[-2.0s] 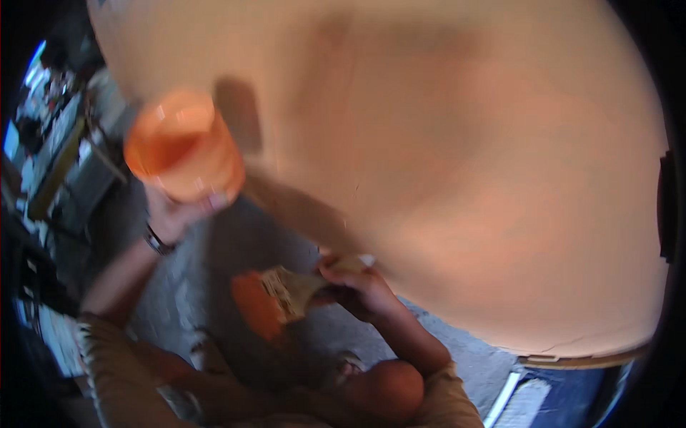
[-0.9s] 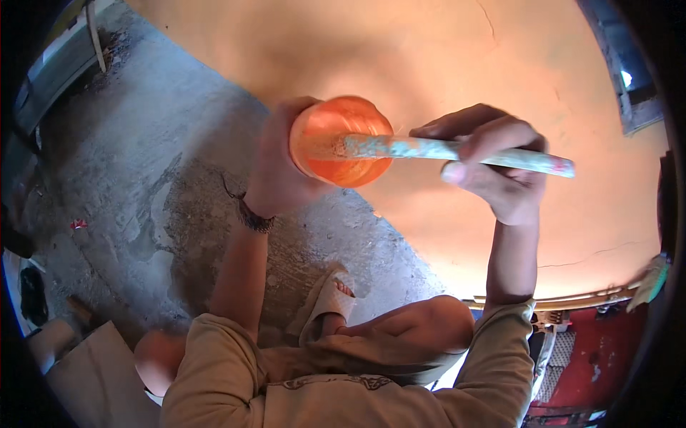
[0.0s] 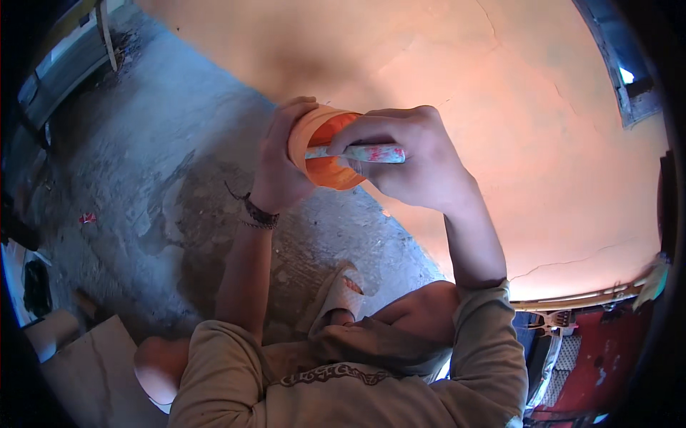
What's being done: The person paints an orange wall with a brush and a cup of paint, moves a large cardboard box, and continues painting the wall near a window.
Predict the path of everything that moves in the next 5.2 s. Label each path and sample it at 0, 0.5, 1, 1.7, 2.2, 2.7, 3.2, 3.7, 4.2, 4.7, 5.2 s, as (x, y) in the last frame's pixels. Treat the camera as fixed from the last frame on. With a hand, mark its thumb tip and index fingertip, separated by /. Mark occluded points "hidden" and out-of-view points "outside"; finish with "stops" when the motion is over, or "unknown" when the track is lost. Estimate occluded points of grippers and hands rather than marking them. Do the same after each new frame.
orange plastic paint cup: (325, 148) (334, 126) (328, 123) (326, 143) (316, 141) (292, 130) (287, 123) (307, 120) (292, 112) (273, 106) hidden
paintbrush with pale handle: (352, 153) (385, 124) (371, 129) (356, 117) (367, 109) (519, 72) (423, 78) (494, 37) (427, 76) (458, 3) (401, 31)
left hand: (341, 157)/(318, 104) (340, 151)/(320, 101) (339, 163)/(320, 102) (330, 176)/(320, 117) (319, 172)/(311, 116) (294, 165)/(288, 118) (291, 161)/(285, 110) (311, 156)/(303, 109) (299, 147)/(287, 101) (285, 139)/(269, 91) unknown
right hand: (368, 153)/(342, 143) (387, 130)/(385, 120) (375, 141)/(372, 125) (355, 112)/(352, 99) (390, 89)/(383, 86) (522, 77)/(534, 72) (418, 79)/(418, 82) (492, 48)/(488, 39) (411, 92)/(415, 78) (447, 19)/(446, 13) (399, 32)/(399, 32)

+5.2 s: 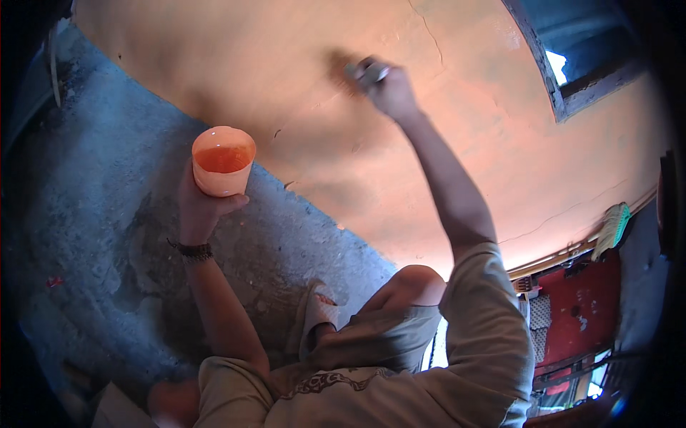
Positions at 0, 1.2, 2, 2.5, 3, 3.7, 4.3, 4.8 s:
orange plastic paint cup: hidden (193, 165) (210, 159) (235, 157) (249, 161) (238, 161) (223, 155) (214, 168)
paintbrush with pale handle: (362, 72) (286, 152) (402, 89) (472, 55) (495, 33) outside (480, 58) (419, 90)
right hand: (361, 72)/(361, 72) (281, 160)/(278, 154) (403, 94)/(400, 90) (472, 59)/(470, 52) (482, 39)/(485, 33) (435, 17)/(438, 6) (473, 70)/(470, 64) (406, 99)/(409, 96)

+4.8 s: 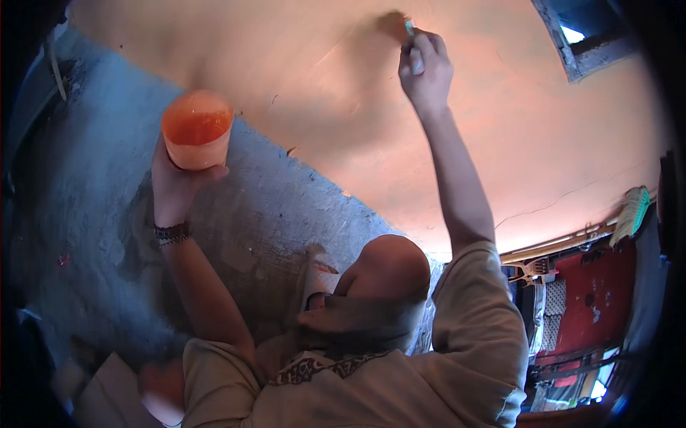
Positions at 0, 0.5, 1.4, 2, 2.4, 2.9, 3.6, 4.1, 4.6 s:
orange plastic paint cup: (197, 131) (180, 135) (154, 156) (147, 157) (153, 152) (158, 148) (173, 138) (178, 137) (188, 137)
paintbrush with pale handle: (412, 43) (362, 43) (297, 99) (298, 110) (263, 130) (267, 138) (308, 126) (317, 133) (308, 131)
left hand: (223, 166)/(191, 118) (205, 164)/(174, 124) (178, 181)/(151, 151) (173, 180)/(148, 154) (179, 175)/(154, 147) (184, 174)/(160, 145) (198, 165)/(173, 135) (203, 165)/(177, 135) (212, 169)/(186, 135)
right hand: (399, 53)/(402, 50) (345, 58)/(341, 53) (293, 110)/(290, 104) (281, 128)/(284, 123) (259, 137)/(259, 134) (267, 146)/(264, 141) (305, 135)/(302, 131) (306, 148)/(305, 143) (309, 132)/(305, 131)

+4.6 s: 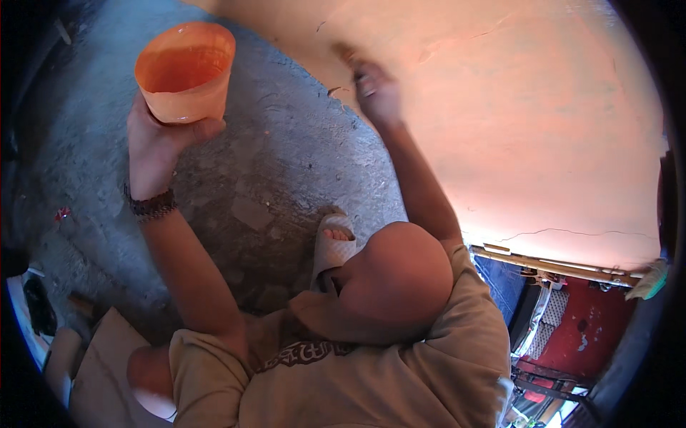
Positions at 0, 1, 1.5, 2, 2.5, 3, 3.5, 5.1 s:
orange plastic paint cup: (185, 73) (198, 62) (271, 67) (308, 119) (310, 120) (312, 119) (298, 96) (283, 74)
paintbrush with pale handle: (360, 73) (451, 116) (438, 131) (412, 101) (339, 127) (341, 128) (376, 89) (349, 129)
left hand: (217, 117)/(185, 69) (227, 105)/(193, 52) (281, 117)/(254, 43) (298, 157)/(292, 82) (328, 143)/(306, 68) (330, 135)/(300, 57) (298, 134)/(284, 55) (303, 136)/(263, 37)
right hand: (361, 74)/(357, 72) (453, 105)/(460, 104) (458, 104)/(459, 93) (438, 102)/(443, 80) (335, 138)/(341, 126) (336, 134)/(337, 119) (367, 102)/(383, 77) (354, 158)/(351, 139)

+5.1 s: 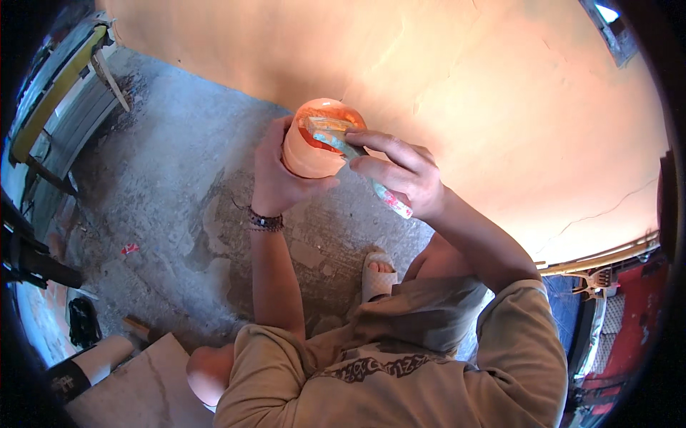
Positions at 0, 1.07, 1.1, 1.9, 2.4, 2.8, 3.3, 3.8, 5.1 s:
orange plastic paint cup: (320, 139) (325, 144) (325, 143) (334, 155) (335, 155) (335, 155) (332, 144) stops
paintbrush with pale handle: (356, 158) (381, 118) (378, 118) (356, 133) (355, 135) (355, 131) (366, 135) (356, 153) (378, 144)
left hand: (337, 174)/(306, 119) (337, 176)/(310, 119) (337, 176)/(311, 119) (339, 184)/(323, 132) (338, 184)/(325, 134) (340, 185)/(327, 134) (345, 176)/(323, 125) (345, 173)/(324, 125) (344, 186)/(327, 115)
right hand: (363, 175)/(356, 162) (382, 113)/(394, 94) (385, 106)/(397, 87) (351, 109)/(358, 111) (348, 115)/(353, 116) (350, 113)/(356, 111) (368, 137)/(371, 126) (355, 163)/(351, 148) (374, 153)/(375, 135)

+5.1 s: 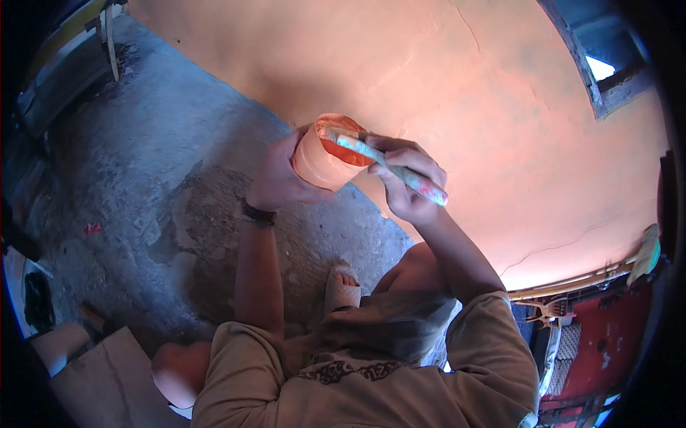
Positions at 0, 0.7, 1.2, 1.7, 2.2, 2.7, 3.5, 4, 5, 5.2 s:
orange plastic paint cup: (327, 152) (322, 154) (326, 165) (322, 160) (344, 160) (316, 192) (305, 198) (315, 204) (322, 204) (325, 205)
paintbrush with pale handle: (381, 158) (377, 133) (360, 143) (411, 121) (462, 143) (542, 79) (536, 60) (539, 60) (554, 86) (546, 95)
left hand: (337, 193)/(331, 124) (327, 189)/(319, 123) (330, 197)/(323, 138) (334, 193)/(320, 140) (352, 199)/(348, 143) (323, 220)/(320, 183) (312, 222)/(306, 182) (317, 228)/(312, 184) (325, 230)/(322, 186) (327, 232)/(324, 188)
right hand: (375, 165)/(381, 150) (388, 117)/(389, 107) (365, 119)/(361, 118) (438, 113)/(427, 113) (475, 147)/(473, 145) (530, 88)/(538, 88) (520, 65)/(528, 69) (524, 66)/(531, 69) (541, 91)/(547, 94) (536, 96)/(542, 98)

